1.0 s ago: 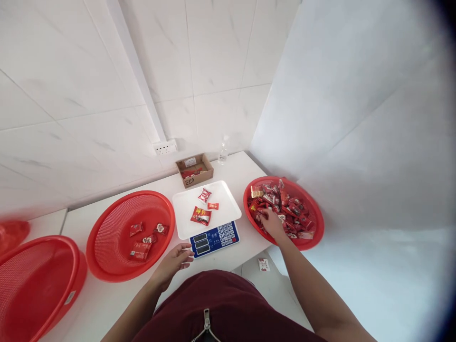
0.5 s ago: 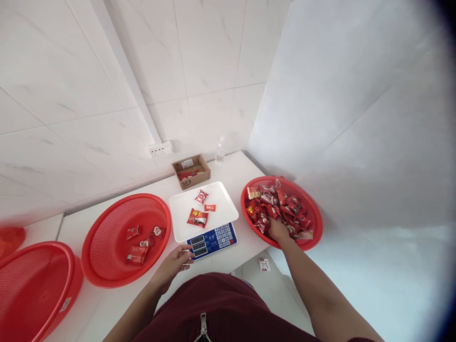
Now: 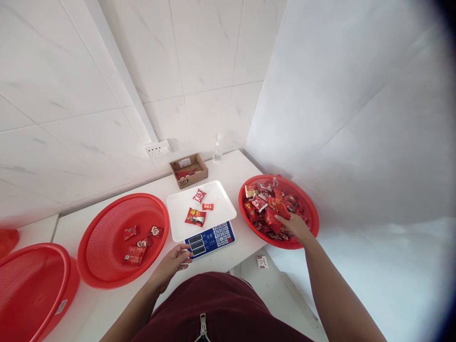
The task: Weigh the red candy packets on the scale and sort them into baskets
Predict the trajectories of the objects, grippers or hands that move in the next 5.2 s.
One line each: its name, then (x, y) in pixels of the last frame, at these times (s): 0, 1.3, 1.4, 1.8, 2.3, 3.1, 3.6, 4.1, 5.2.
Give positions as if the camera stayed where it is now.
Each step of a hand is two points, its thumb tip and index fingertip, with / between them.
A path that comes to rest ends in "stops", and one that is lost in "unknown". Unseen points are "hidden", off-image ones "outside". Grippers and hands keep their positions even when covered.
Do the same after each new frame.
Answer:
small red and gold candy packet: hidden (282, 207) (285, 205) (243, 210) (179, 230) (172, 219) stops
left hand: (192, 251)/(191, 248) (193, 251)/(193, 249) (194, 250)/(193, 249) (200, 244)/(200, 242) (189, 221)/(186, 218) (188, 239)/(186, 224) (154, 262)/(158, 245) (153, 254)/(157, 238) (148, 262)/(157, 243)
right hand: (276, 213)/(276, 212) (282, 205)/(280, 201) (288, 204)/(285, 201) (245, 211)/(243, 211) (210, 219)/(206, 213) (197, 209)/(196, 199) (195, 224)/(191, 214) (186, 222)/(182, 212) (213, 203)/(210, 198)

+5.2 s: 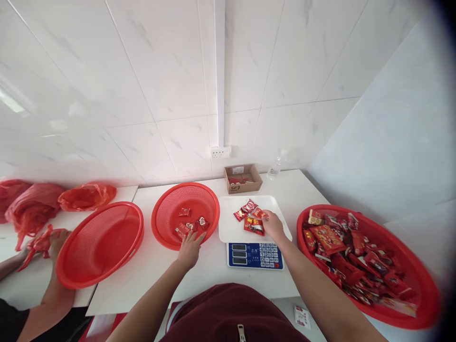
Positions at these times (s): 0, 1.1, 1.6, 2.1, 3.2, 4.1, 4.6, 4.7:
red plastic mesh basket: (185, 216) (187, 214) (169, 247) hidden (129, 245) stops
red plastic mesh basket: (100, 244) (101, 242) (113, 219) hidden (187, 219) stops
large red and yellow candy packet: (254, 225) (254, 225) (254, 225) (251, 225) (205, 218) stops
white and red candy packet: (249, 206) (249, 206) (249, 206) (249, 206) (249, 206) (256, 215) (228, 199) (206, 200)
small orange-red candy packet: (259, 214) (259, 212) (259, 212) (259, 212) (259, 212) (263, 215) (230, 203) (203, 214)
small red and gold candy packet: (239, 215) (239, 215) (239, 215) (239, 215) (239, 220) (186, 206) stops
left hand: (196, 246)/(204, 233) (159, 223)/(139, 222) (146, 225)/(146, 218) unknown
right hand: (265, 216)/(262, 210) (274, 243)/(274, 235) (276, 249)/(274, 242) (256, 235)/(253, 220) (243, 227)/(235, 224) (257, 218)/(252, 212) (225, 202)/(228, 192) (217, 205)/(222, 191)

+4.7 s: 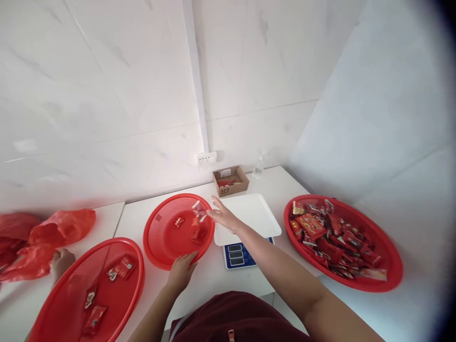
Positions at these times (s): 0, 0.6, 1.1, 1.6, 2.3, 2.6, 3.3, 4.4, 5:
red plastic mesh basket: (179, 231) (169, 220) stops
white and red candy packet: (197, 207) (162, 234) stops
small orange-red candy packet: (196, 221) (179, 215) stops
red candy packet with white label: hidden hidden hidden (344, 236) (240, 220) stops
small red candy packet: hidden hidden hidden hidden (264, 228) (260, 224) (254, 226) stops
large orange-red snack packet: (311, 226) (311, 226) (311, 226) (311, 226) (311, 226) (311, 226) (307, 226) (249, 208) (249, 208)
left hand: (195, 261)/(198, 253) (197, 239)/(195, 231) (230, 244)/(228, 235) (249, 249)/(249, 240) (235, 256)/(237, 246) (229, 258)/(231, 248) (224, 256)/(227, 248) (229, 255)/(231, 248) (230, 255)/(233, 247)
right hand: (209, 210)/(212, 196) (322, 245)/(320, 237) (313, 240)/(316, 233) (346, 231)/(343, 229) (258, 223)/(257, 209) (256, 214)/(256, 207) (307, 231)/(311, 222) (312, 239)/(315, 230) (326, 249)/(326, 243)

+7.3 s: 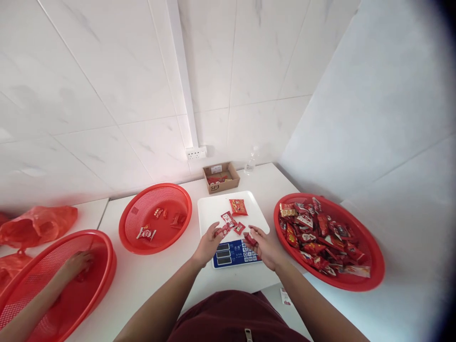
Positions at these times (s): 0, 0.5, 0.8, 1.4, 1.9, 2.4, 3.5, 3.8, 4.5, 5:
dark red candy packet: (250, 239) (249, 219) (245, 223) (239, 221) (235, 225) (233, 234) (240, 220) stops
left hand: (223, 233)/(221, 225) (228, 256)/(228, 238) (226, 265)/(227, 245) (236, 248)/(233, 232) (238, 248)/(237, 235) (216, 253)/(218, 246) (214, 286)/(216, 278) (238, 323)/(239, 309) (211, 322)/(213, 301) (141, 241)/(119, 239)
right hand: (248, 230)/(248, 227) (248, 222)/(250, 213) (242, 229)/(241, 219) (244, 218)/(238, 210) (239, 222)/(237, 214) (234, 236)/(232, 233) (261, 275)/(253, 268) (281, 321)/(270, 312) (265, 334)/(255, 322) (230, 304)/(224, 295)

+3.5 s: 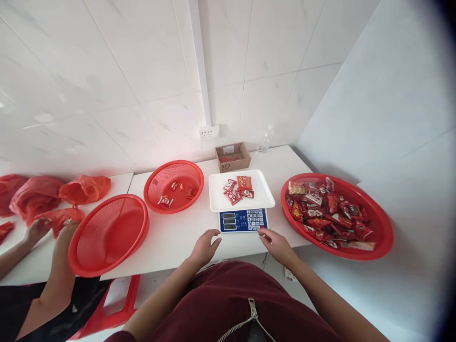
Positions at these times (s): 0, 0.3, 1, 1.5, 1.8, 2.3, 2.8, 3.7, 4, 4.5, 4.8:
red plastic mesh basket: (108, 235) (108, 235) (108, 235) (108, 235) (110, 236) (135, 180) (170, 186) (179, 195) (179, 199) stops
red plastic mesh basket: (174, 186) (174, 186) (174, 186) (174, 187) (179, 188) (155, 239) (112, 237) (113, 241) stops
small red candy packet: (245, 200) (245, 200) (245, 200) (245, 200) (245, 200) (245, 200) (245, 200) (245, 200) (229, 192) (223, 191) (171, 216)
dark red candy packet: (247, 194) (247, 194) (247, 194) (247, 194) (247, 194) (247, 194) (246, 194) (250, 191) (186, 217) stops
left hand: (219, 239)/(222, 235) (237, 266)/(240, 259) (216, 264)/(218, 251) (161, 204)/(144, 202) (160, 202)/(145, 193) (144, 204)/(152, 195) (144, 207)/(156, 203) (178, 230)/(192, 219) (176, 235)/(191, 225) stops
right hand: (262, 237)/(255, 232) (276, 273)/(268, 267) (261, 281)/(253, 273) (232, 255)/(228, 251) (235, 241)/(232, 236) (244, 222)/(239, 218) (249, 201)/(246, 194) (245, 191)/(243, 193) (225, 193)/(224, 189) (225, 190)/(223, 183) (230, 201)/(226, 194)

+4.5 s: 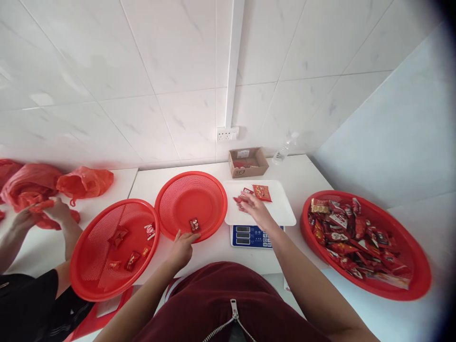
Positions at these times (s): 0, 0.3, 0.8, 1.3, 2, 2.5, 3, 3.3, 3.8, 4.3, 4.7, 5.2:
red plastic mesh basket: (191, 206) (191, 207) (190, 207) (190, 207) (192, 206) (192, 206) (188, 199) (176, 185) (172, 177) stops
red candy packet with white label: (247, 192) (247, 192) (246, 191) (233, 195) (172, 185) stops
small red candy packet: (238, 200) (179, 222) stops
large orange-red snack packet: (262, 193) (262, 193) (262, 193) (262, 193) (269, 194) (236, 194) (183, 183) stops
red and white patterned candy packet: (246, 207) (245, 207) (168, 185) stops
plain red candy packet: hidden hidden hidden hidden hidden hidden hidden hidden (339, 243) (354, 240) (301, 235) (255, 226)
left hand: (186, 245)/(200, 236) (186, 246)/(200, 236) (186, 245)/(200, 235) (187, 244)/(201, 234) (195, 243)/(202, 234) (196, 243)/(202, 234) (189, 234)/(195, 226) (185, 213)/(189, 206) (213, 223)/(213, 212) (254, 243)/(255, 230) (294, 255)/(287, 229) (266, 231)/(259, 228)
right hand: (244, 202)/(241, 193) (246, 213)/(241, 204) (235, 202)/(232, 194) (236, 197)/(230, 190) (270, 205)/(263, 199) (240, 199)/(241, 194) (232, 239)/(230, 232) (253, 253)/(251, 245) (335, 244)/(333, 234) (350, 237)/(345, 231) (326, 231)/(306, 228) (342, 247)/(348, 238)

